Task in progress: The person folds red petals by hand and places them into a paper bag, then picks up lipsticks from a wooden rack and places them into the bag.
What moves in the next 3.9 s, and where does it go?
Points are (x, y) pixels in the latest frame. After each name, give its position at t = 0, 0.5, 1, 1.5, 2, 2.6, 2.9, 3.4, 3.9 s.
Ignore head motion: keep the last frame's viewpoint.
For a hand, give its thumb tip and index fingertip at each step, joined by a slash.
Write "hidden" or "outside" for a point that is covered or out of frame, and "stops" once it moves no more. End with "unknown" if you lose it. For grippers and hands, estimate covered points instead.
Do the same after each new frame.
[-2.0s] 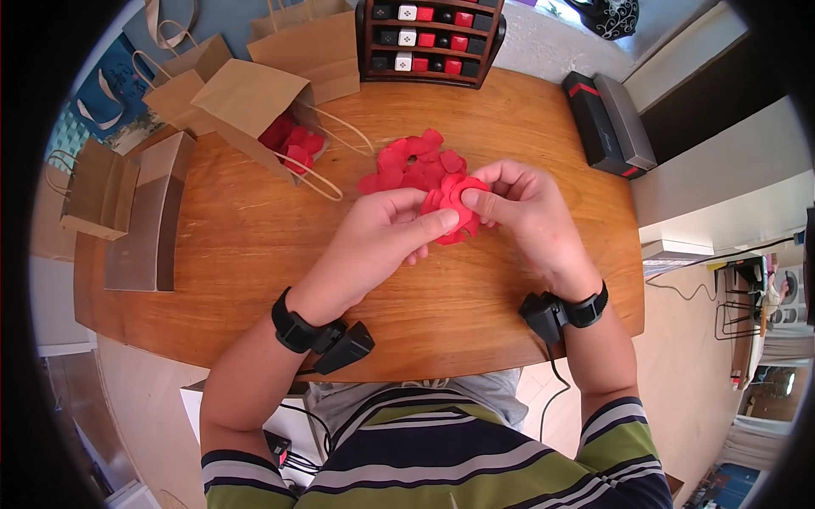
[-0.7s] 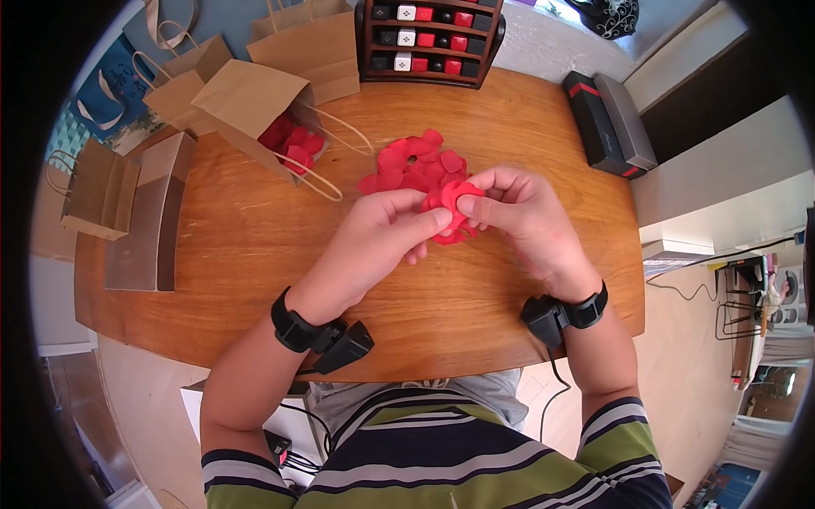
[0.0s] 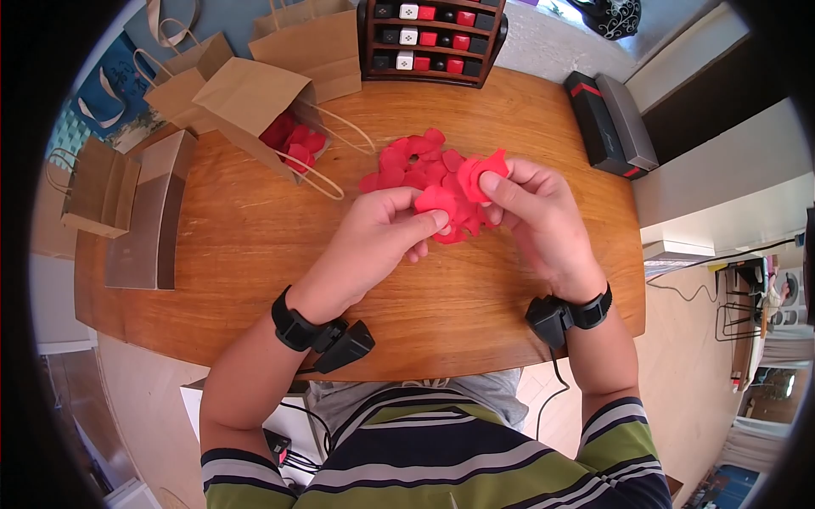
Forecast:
red petal stack: (458, 193) (452, 208) (459, 206) (449, 214) (452, 209) (435, 213) (460, 246) hidden hidden
left hand: (445, 216)/(452, 219) (445, 209)/(452, 222) (438, 212)/(445, 222) (441, 208)/(447, 226) (431, 191)/(444, 218) (443, 201)/(447, 224) (461, 232)/(459, 250) (455, 324)/(473, 298) (458, 319)/(478, 298)
right hand: (487, 175)/(472, 180) (462, 196)/(459, 191) (482, 195)/(473, 196) (459, 206)/(458, 205) (457, 209)/(458, 223) (467, 202)/(483, 221) (502, 183)/(510, 179) (493, 209)/(487, 172) (487, 195)/(486, 194)

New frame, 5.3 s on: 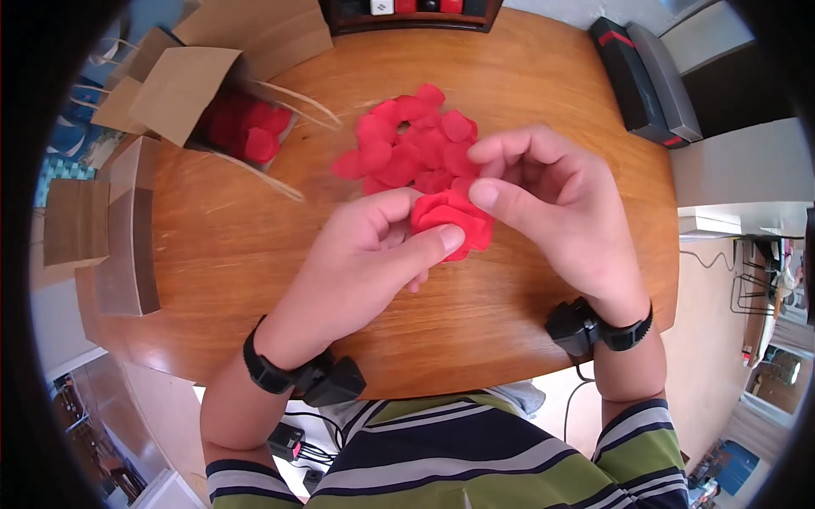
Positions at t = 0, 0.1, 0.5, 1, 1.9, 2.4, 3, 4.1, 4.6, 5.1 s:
red petal stack: (452, 223) (447, 224) (449, 226) (496, 162) (500, 149) (497, 143) outside hidden hidden hidden
brown paper bag with handles: (210, 108) (210, 108) (210, 108) (210, 108) (210, 108) (207, 103) (271, 149) (218, 102) stops
left hand: (461, 234)/(463, 231) (462, 238)/(462, 229) (453, 249)/(455, 232) (425, 269)/(426, 242) (353, 214)/(300, 170) (336, 149)/(316, 148) unknown
right hand: (466, 199)/(468, 169) (462, 213)/(463, 178) (468, 239)/(465, 220) (515, 161)/(508, 165) (521, 150)/(514, 157) (515, 150)/(513, 152) outside/(326, 11) (490, 159)/(500, 139) (521, 202)/(518, 166) (509, 168)/(511, 157)

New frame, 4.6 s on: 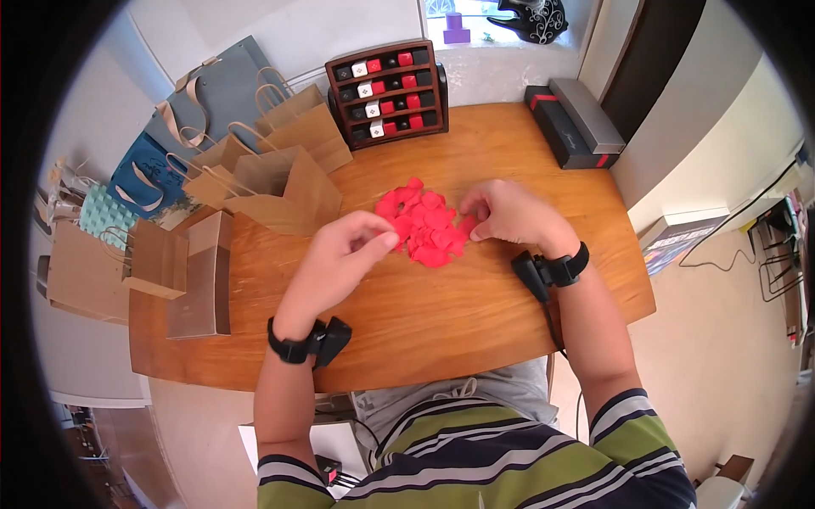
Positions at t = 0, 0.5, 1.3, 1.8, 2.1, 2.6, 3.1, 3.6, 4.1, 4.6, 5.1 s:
small bunch of red petals: hidden hidden hidden hidden (435, 202) (417, 216) (411, 221) (429, 224) (440, 235) (436, 215) (418, 221)
left hand: (393, 238)/(391, 236) (422, 211)/(426, 213) (389, 203)/(396, 216) (390, 208)/(400, 221) (399, 215)/(408, 230) (403, 220)/(414, 233) (390, 209)/(408, 224) (388, 211)/(398, 219) (389, 209)/(398, 217) (393, 211)/(402, 215) (402, 219)/(412, 222)
right hand: (475, 237)/(470, 215) (455, 214)/(456, 208) (448, 226)/(445, 206) (453, 218)/(447, 212) (448, 194)/(442, 189) (434, 215)/(425, 205) (430, 224)/(423, 215) (438, 230)/(443, 212) (433, 254)/(437, 225) (440, 217)/(439, 215) (428, 211)/(420, 216)

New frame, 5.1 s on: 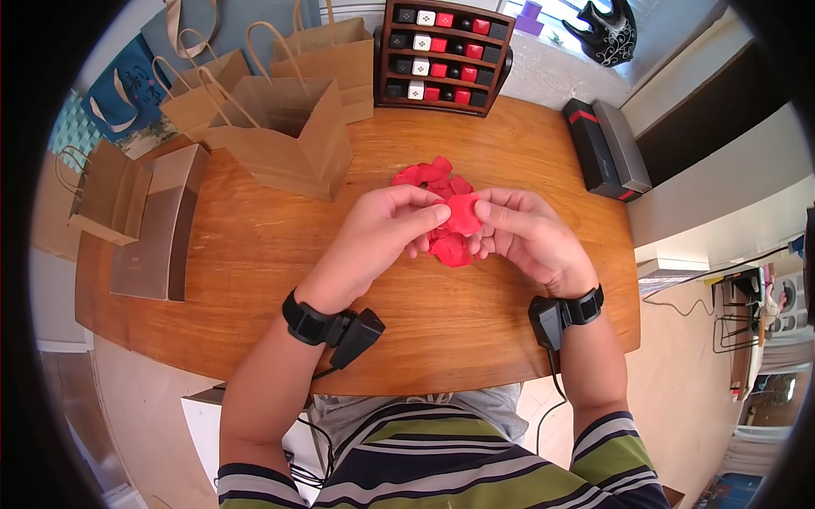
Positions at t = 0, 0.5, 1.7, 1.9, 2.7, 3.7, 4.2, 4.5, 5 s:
small bunch of red petals: (462, 214) (457, 211) (279, 72) hidden hidden hidden hidden hidden hidden
thick bunch of red petals: hidden hidden hidden hidden (469, 235) (479, 225) (476, 234) (482, 234) (485, 225)
left hand: (447, 207)/(449, 211) (440, 199)/(446, 211) (418, 186)/(429, 199) (410, 183)/(421, 195) (419, 187)/(426, 196) (424, 191)/(430, 197) stops
right hand: (482, 205)/(463, 208) (472, 207)/(460, 207) (268, 80)/(298, 69) (306, 81)/(332, 67) (484, 256)/(486, 222) (479, 240)/(472, 214) (472, 252)/(469, 224) (476, 249)/(475, 233) (479, 241)/(475, 227)

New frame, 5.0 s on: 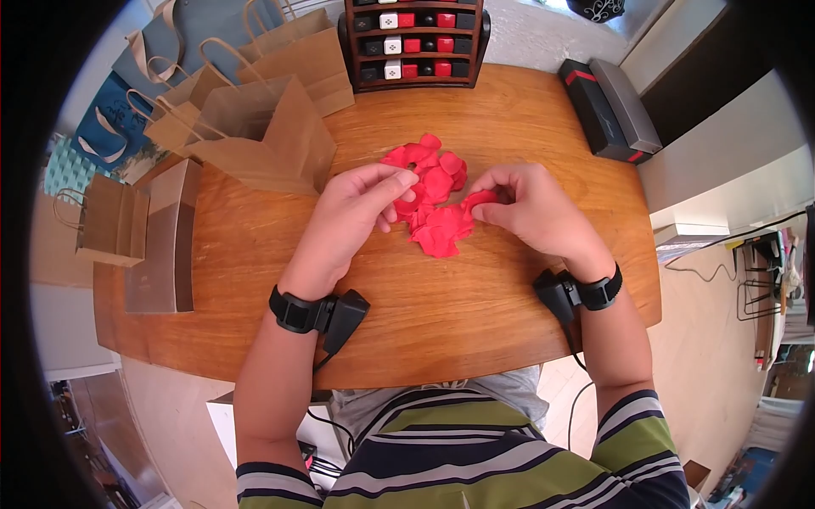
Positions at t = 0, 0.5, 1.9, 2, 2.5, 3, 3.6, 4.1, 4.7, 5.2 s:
thick bunch of red petals: (479, 201) (449, 221) (460, 227) (462, 229) (443, 247) (440, 248) (470, 195) (245, 83) hidden hidden
left hand: (408, 174)/(418, 181) (406, 174)/(418, 183) (415, 181)/(424, 185) (415, 181)/(424, 186) (412, 181)/(422, 187) (413, 181)/(423, 190) (413, 183)/(427, 192) (413, 185)/(426, 195) (385, 163)/(399, 171) (384, 160)/(397, 171)
right hand: (474, 218)/(469, 204) (453, 233)/(451, 208) (469, 235)/(467, 213) (472, 232)/(469, 215) (450, 252)/(448, 233) (446, 247)/(438, 223) (465, 192)/(458, 179) (242, 84)/(255, 57) (446, 200)/(450, 188) (467, 240)/(468, 225)

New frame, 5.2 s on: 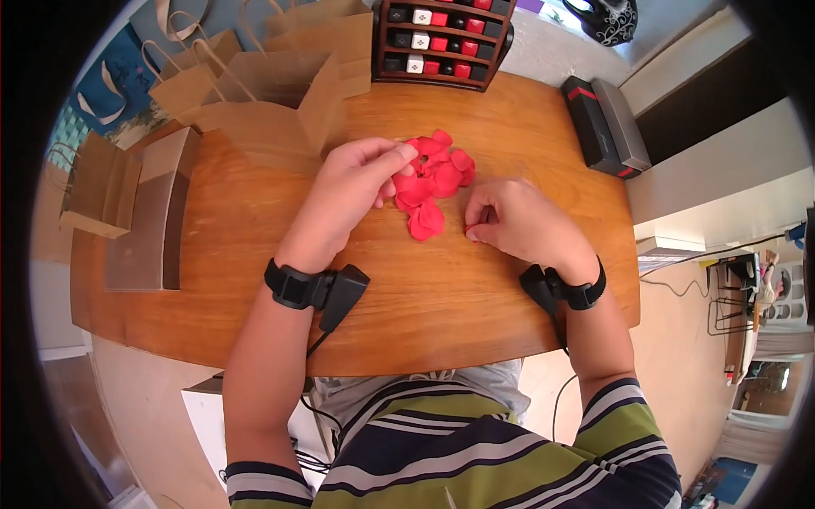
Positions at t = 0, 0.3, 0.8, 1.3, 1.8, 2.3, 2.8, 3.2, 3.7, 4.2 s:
small cluster of red petals: (427, 220) (423, 224) (417, 228) (452, 174) (433, 180) (442, 177) (440, 176) (441, 175) (441, 175) (440, 183)
left hand: (409, 148)/(416, 161) (408, 148)/(416, 162) (414, 158)/(422, 168) (434, 163)/(438, 174) (433, 167)/(436, 179) (441, 174)/(441, 186) (436, 176)/(438, 188) (438, 170)/(441, 185) (443, 178)/(443, 189) (449, 180)/(449, 190)
right hand: (474, 233)/(475, 219) (434, 214)/(442, 207) (416, 236)/(427, 219) (445, 183)/(445, 159) (450, 179)/(446, 171) (456, 173)/(449, 182) (459, 174)/(448, 181) (468, 169)/(456, 178) (470, 164)/(459, 181) (460, 170)/(447, 180)

